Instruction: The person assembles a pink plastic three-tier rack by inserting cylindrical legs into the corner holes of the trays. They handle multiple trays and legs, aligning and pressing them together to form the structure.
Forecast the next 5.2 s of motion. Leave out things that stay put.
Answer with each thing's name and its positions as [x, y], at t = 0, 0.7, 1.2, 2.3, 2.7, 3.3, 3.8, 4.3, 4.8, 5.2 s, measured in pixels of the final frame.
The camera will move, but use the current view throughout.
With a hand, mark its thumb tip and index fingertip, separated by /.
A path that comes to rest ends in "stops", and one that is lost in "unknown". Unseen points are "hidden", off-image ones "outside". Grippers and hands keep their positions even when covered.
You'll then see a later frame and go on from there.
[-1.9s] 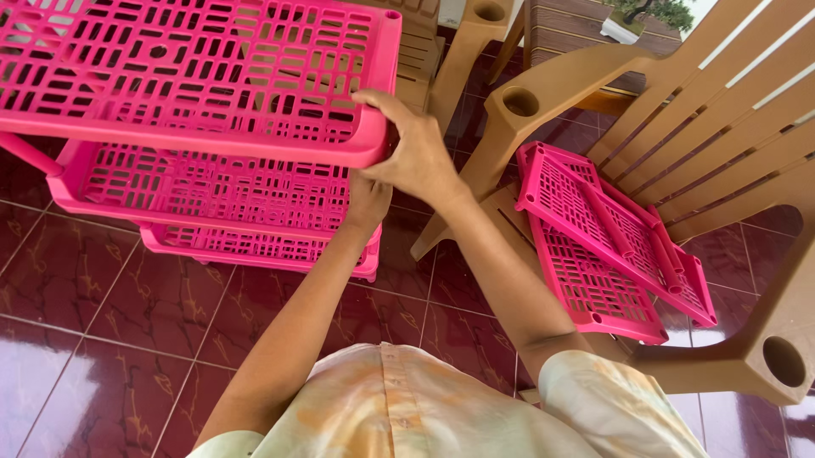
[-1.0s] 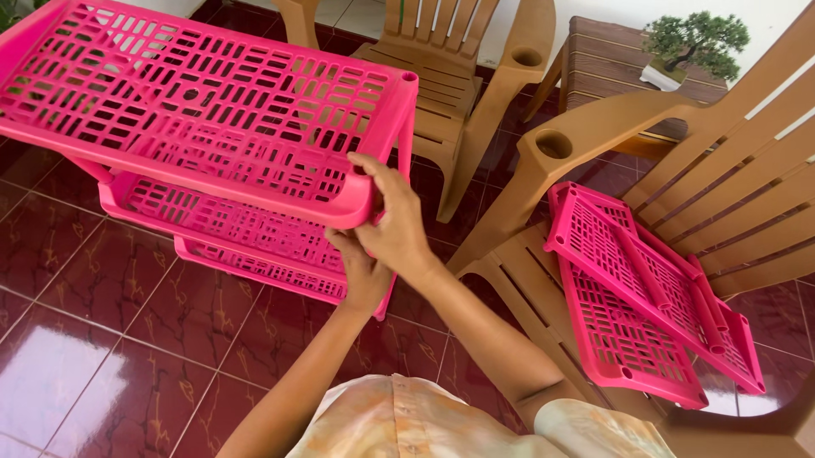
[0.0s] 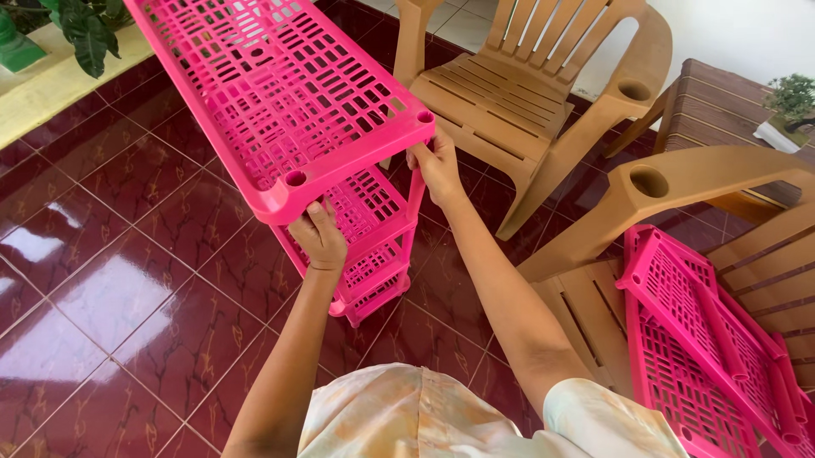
pink perforated plastic tray: [265, 70] [326, 56] [361, 57] [420, 60] [421, 72] [429, 76] [429, 76] [443, 78] [458, 88] [466, 90]
pink tiered plastic rack: [337, 216] [348, 212] [355, 209] [385, 189] [394, 192] [394, 192] [401, 197] [410, 198] [420, 205] [429, 207]
pink cylindrical rack leg: hidden hidden hidden [275, 88] [287, 86] [287, 86] [287, 86] [295, 85] [302, 116] [287, 136]
pink cylindrical rack leg: hidden hidden [335, 251] [494, 248] [510, 234] [510, 234] [522, 235] [542, 235] [580, 239] [619, 208]
pink cylindrical rack leg: [416, 188] [430, 199] [454, 203] hidden hidden hidden hidden hidden hidden hidden
left hand: [312, 201]/[323, 194] [311, 178]/[310, 171] [333, 189]/[358, 184] [502, 179]/[497, 162] [431, 147]/[400, 122] [412, 159]/[398, 115] [313, 109]/[254, 98] [315, 97]/[289, 83] [315, 100]/[307, 89] [308, 131]/[299, 122]
right hand: [409, 139]/[410, 143] [438, 128]/[436, 122] [504, 113]/[502, 96] [550, 154]/[611, 103] [545, 170]/[597, 135] [445, 255]/[435, 206] [483, 258]/[473, 229] [520, 267]/[518, 263] [547, 268]/[549, 267] [578, 232]/[580, 230]

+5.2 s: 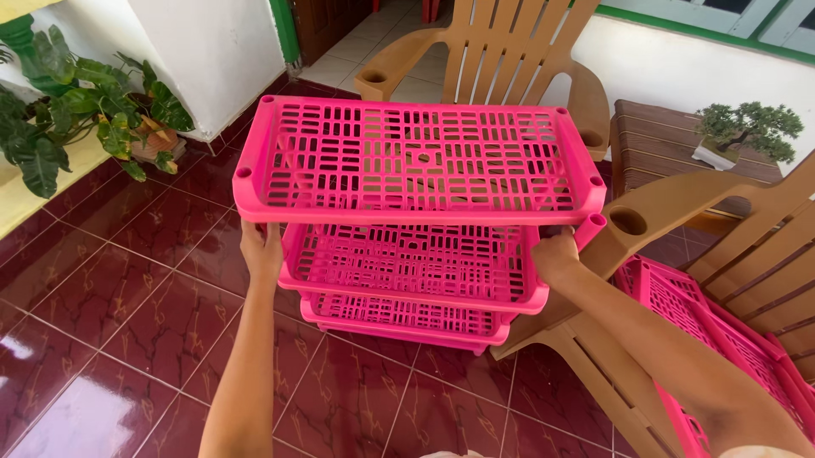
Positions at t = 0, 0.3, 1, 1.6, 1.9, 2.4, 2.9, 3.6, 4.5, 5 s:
pink perforated plastic tray: [423, 159] [410, 166] [413, 171] [404, 186] [395, 187] [387, 196] [421, 219] [431, 218] [440, 216] [414, 243]
pink tiered plastic rack: [407, 270] [406, 269] [405, 282] [408, 286] [404, 288] [414, 303] stops
pink cylindrical rack leg: [264, 234] [256, 268] [261, 303] [278, 308] [280, 312] [279, 306] stops
pink cylindrical rack leg: [579, 239] [572, 225] [573, 212] stops
left hand: [274, 216]/[263, 209] [264, 245]/[247, 231] [272, 272]/[261, 263] [264, 272]/[255, 244] [273, 270]/[265, 259] [234, 246]/[229, 223] [301, 216]/[247, 171] [309, 205]/[231, 171] [302, 185]/[307, 184] [251, 212]/[270, 212]
right hand: [546, 264]/[548, 262] [541, 248]/[543, 248] [532, 250]/[526, 242] [302, 288]/[235, 290] [284, 289]/[241, 284] [274, 314]/[255, 293] [255, 272]/[257, 218] [314, 296]/[287, 239] [308, 274]/[310, 203] [422, 252]/[440, 195]

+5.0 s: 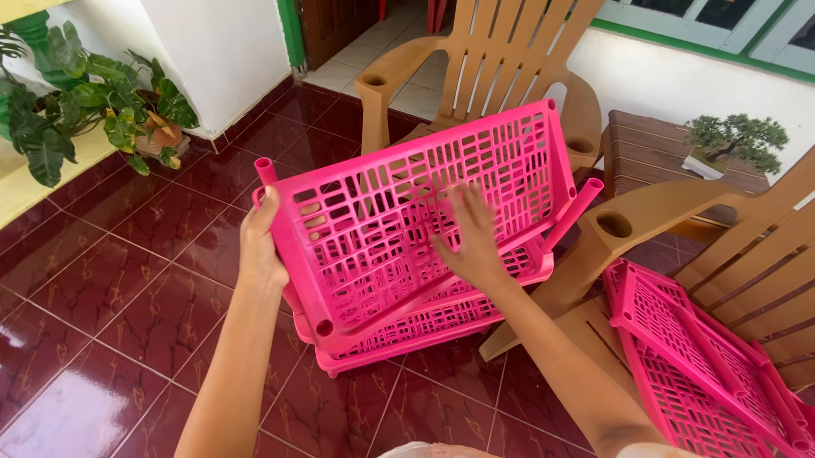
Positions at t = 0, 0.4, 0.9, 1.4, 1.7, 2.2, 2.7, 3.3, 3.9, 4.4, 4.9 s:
pink perforated plastic tray: [427, 220] [446, 195] [503, 171] [659, 249] [745, 316] [752, 396] [713, 368] [684, 360] [700, 356] stops
left hand: [271, 189]/[288, 191] [248, 205]/[285, 200] [295, 236]/[329, 225] [481, 244]/[470, 217] [574, 292]/[553, 244] [628, 337]/[610, 311] [618, 338]/[604, 319] [615, 341]/[598, 330] [575, 319]/[569, 307] [497, 292]/[502, 281] [252, 347]/[223, 328]
right hand: [430, 238]/[450, 183] [509, 235]/[560, 227] [523, 238]/[539, 212] [661, 318]/[677, 304] [755, 386]/[770, 376] [791, 450]/[804, 438] [744, 399]/[766, 394] [724, 386]/[727, 387] [699, 367]/[694, 370] [524, 299]/[535, 275] [295, 344]/[310, 255]

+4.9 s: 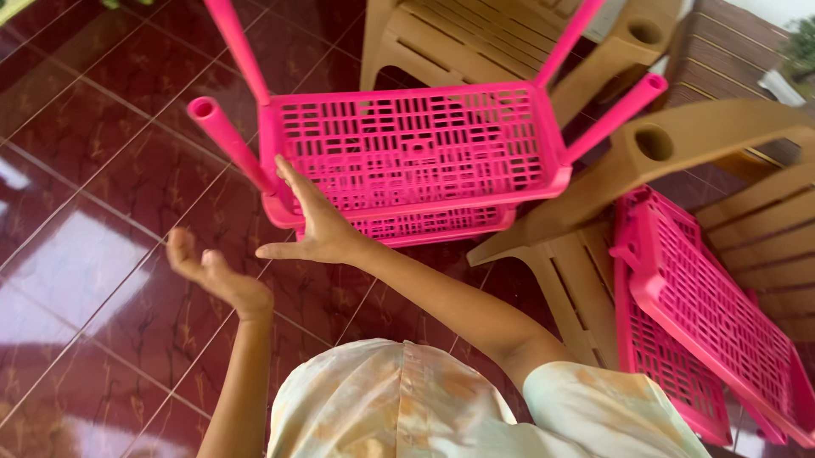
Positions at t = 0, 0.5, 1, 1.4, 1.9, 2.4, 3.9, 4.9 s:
pink cylindrical rack leg: [233, 146] [233, 146] [239, 150] [227, 155] [246, 136] [316, 134] [256, 160] [256, 160]
pink cylindrical rack leg: [238, 46] [238, 46] [238, 46] [238, 46] [238, 46] [238, 46] [238, 46] [253, 70]
left hand: [218, 252]/[185, 228] [283, 225]/[246, 194] [291, 198]/[275, 178] [295, 202]/[286, 190] [289, 201]/[281, 184] [285, 197]/[284, 185] [282, 142]/[266, 114] [320, 137]/[258, 111]
right hand: [260, 256]/[279, 155] [240, 196]/[274, 177] [228, 165]/[246, 180] [220, 168]/[243, 189] [241, 149]/[252, 173] [344, 170]/[342, 134] [272, 125]/[281, 69] [240, 78]/[262, 97]

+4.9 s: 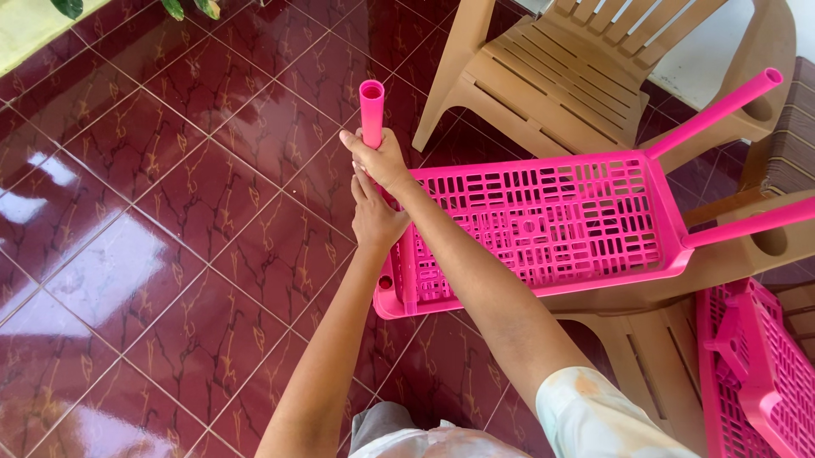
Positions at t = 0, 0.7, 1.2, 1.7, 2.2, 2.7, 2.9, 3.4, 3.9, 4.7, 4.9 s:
pink cylindrical rack leg: [406, 265] [406, 265] [406, 265] [406, 265] [406, 265] [406, 265] [406, 265] [406, 265] [435, 263] [571, 442] [541, 425]
pink cylindrical rack leg: [372, 130] [370, 132] [374, 136] [375, 132] [371, 135] [385, 129] [377, 128] [433, 133] [459, 217] [601, 447] [559, 422]
left hand: [422, 201]/[353, 165] [406, 207]/[374, 186] [410, 209]/[375, 194] [411, 207]/[368, 189] [409, 207]/[357, 174] [411, 209]/[375, 198] [413, 213]/[385, 210] [409, 208]/[362, 173] [413, 197]/[410, 196] [548, 399]/[543, 403] [510, 384]/[502, 386]
right hand: [346, 132]/[366, 154] [351, 126]/[357, 152] [356, 125]/[359, 152] [355, 123]/[359, 150] [342, 158]/[367, 168] [368, 124]/[364, 154] [360, 126]/[360, 156] [402, 143]/[412, 144] [436, 242]/[436, 219] outside/[574, 437] [558, 455]/[557, 413]

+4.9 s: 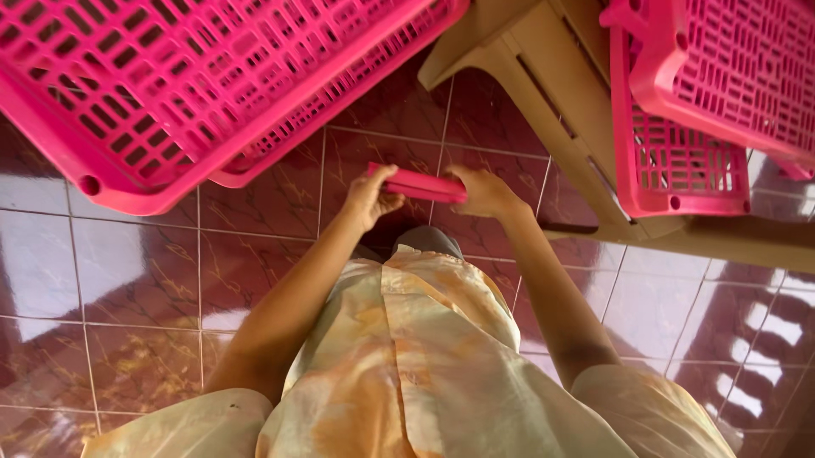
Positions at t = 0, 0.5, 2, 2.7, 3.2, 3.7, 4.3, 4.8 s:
pink cylindrical rack leg: [420, 192] [397, 177] [458, 208] stops
pink cylindrical rack leg: [420, 179] [395, 167] [414, 209] stops
left hand: [393, 168]/[393, 175] [352, 190]/[333, 188] [424, 53]/outside [346, 79]/[350, 54] [410, 91]/[368, 9] [427, 86]/[389, 8] [416, 74]/outside outside
right hand: [454, 211]/[447, 175] [421, 186]/[419, 164] outside outside [390, 32]/[402, 26] outside/[400, 35] outside/[415, 8] outside

